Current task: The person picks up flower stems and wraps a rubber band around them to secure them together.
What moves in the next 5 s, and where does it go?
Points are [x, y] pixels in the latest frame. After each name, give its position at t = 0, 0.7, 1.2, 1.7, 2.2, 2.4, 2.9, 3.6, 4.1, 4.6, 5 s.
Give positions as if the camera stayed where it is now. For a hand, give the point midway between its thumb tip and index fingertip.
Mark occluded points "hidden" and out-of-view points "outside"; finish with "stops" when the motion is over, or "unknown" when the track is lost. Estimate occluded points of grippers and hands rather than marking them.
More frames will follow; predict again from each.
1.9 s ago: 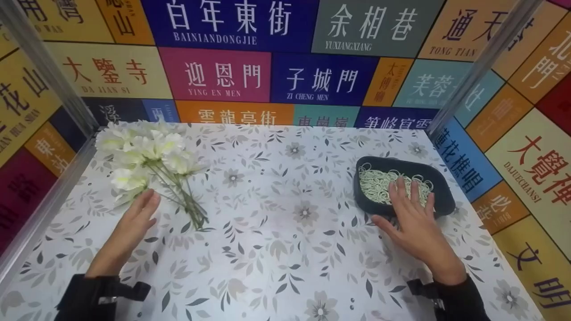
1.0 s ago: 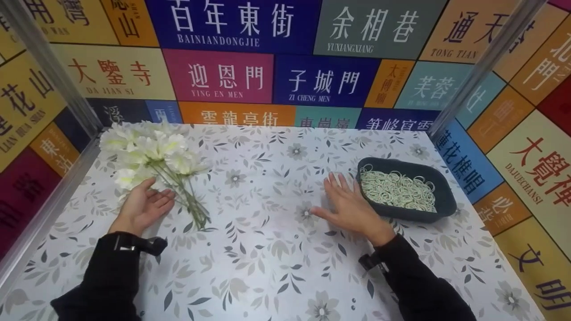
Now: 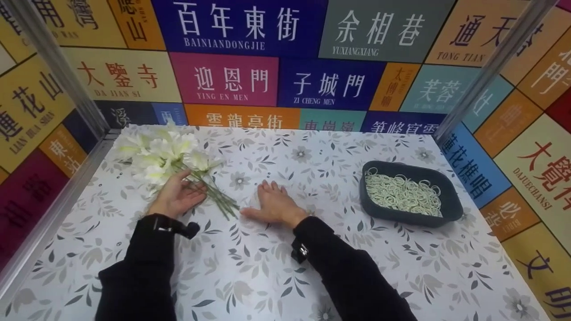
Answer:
bunch of white flowers: [176, 167] [190, 163] [188, 168] [188, 157] [185, 148] [185, 152] [188, 161] [195, 159] [198, 166] [170, 168] [168, 168]
left hand: [197, 173] [219, 169] [229, 162] [226, 153] [219, 147] [214, 152] [219, 162] [225, 165] [229, 167] [207, 165] [206, 165]
right hand: [256, 193] [243, 181] [247, 181] [240, 185] [247, 188] [251, 193] [259, 200] [261, 203] [274, 203] [356, 164] [395, 168]

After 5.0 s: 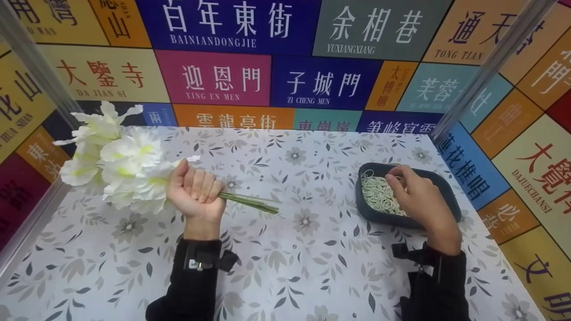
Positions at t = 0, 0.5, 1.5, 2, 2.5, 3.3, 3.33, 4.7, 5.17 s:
bunch of white flowers: [151, 177] [154, 176] [154, 176] [154, 176] [153, 175] [156, 174] [156, 174] [181, 165] [187, 165]
pale rubber band: hidden hidden hidden [387, 194] [372, 179] [321, 208] [321, 208] [300, 222] [299, 227]
left hand: [193, 172] [194, 171] [195, 171] [196, 172] [196, 172] [199, 172] [199, 172] [220, 174] [225, 175]
right hand: [392, 172] [393, 187] [389, 196] [394, 187] [379, 174] [330, 205] [330, 206] [312, 219] [310, 224]

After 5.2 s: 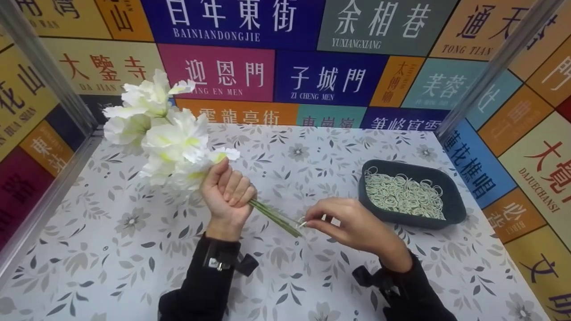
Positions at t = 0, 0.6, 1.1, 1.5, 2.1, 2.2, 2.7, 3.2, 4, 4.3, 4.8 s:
bunch of white flowers: [190, 160] [198, 164] [211, 166] [222, 169] [219, 170] [217, 171] [187, 173] [176, 174] [216, 164] [224, 168] [221, 169]
pale rubber band: [302, 224] [297, 230] [293, 224] [294, 215] [295, 217] [295, 219] [268, 230] [266, 227] [295, 220] [298, 220] [296, 225]
left hand: [228, 171] [240, 176] [252, 180] [262, 185] [258, 187] [256, 186] [230, 180] [223, 177] [253, 186] [262, 190] [259, 191]
right hand: [313, 221] [304, 228] [298, 220] [302, 205] [302, 206] [298, 212] [274, 243] [274, 249] [311, 203] [313, 194] [300, 204]

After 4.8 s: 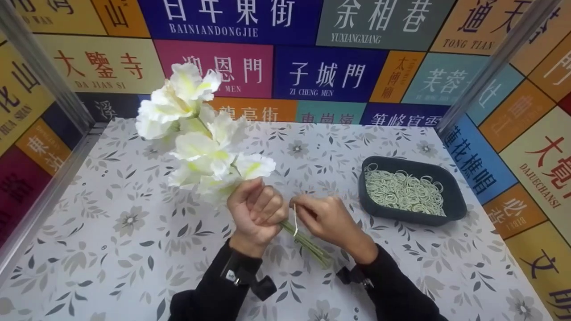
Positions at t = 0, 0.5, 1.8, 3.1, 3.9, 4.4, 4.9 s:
bunch of white flowers: [219, 168] [199, 171] [186, 173] [176, 172] [168, 174] [166, 172] [171, 173]
pale rubber band: [295, 223] [282, 223] [276, 220] [291, 210] stops
left hand: [258, 189] [241, 181] [232, 178] [228, 178] [222, 177] stops
right hand: [299, 202] [280, 234] [283, 235] [317, 211] [323, 207] [320, 202] [314, 206]

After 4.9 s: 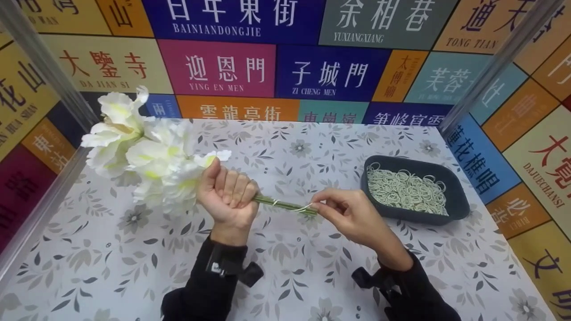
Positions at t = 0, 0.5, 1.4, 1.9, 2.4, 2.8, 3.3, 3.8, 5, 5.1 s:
bunch of white flowers: [175, 171] [174, 169] [202, 164] [203, 167] [198, 168] [195, 168] [198, 168] [200, 167] [225, 159] [227, 157]
pale rubber band: [294, 208] [294, 212] [295, 225] [298, 221] [294, 219] [293, 216] [293, 216] [292, 216] hidden hidden
left hand: [223, 174] [222, 174] [244, 180] [248, 180] [244, 179] [242, 178] [246, 179] [248, 179] [265, 174] [268, 173]
right hand: [317, 204] [324, 213] [303, 219] [305, 211] [307, 212] [309, 195] [293, 213] [297, 223] stops

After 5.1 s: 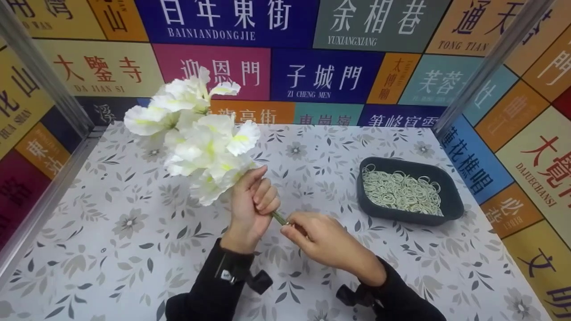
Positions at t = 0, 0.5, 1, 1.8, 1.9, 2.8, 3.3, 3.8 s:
bunch of white flowers: [222, 160] [252, 153] [285, 138] [290, 148] [290, 150] [287, 175] [291, 181] [291, 182]
left hand: [263, 176] [281, 168] [292, 161] [293, 167] [293, 168] [291, 184] [295, 191] [293, 191]
right hand: [292, 228] [292, 228] [296, 215] [296, 217] [297, 218] [296, 221] [298, 228] [296, 227]

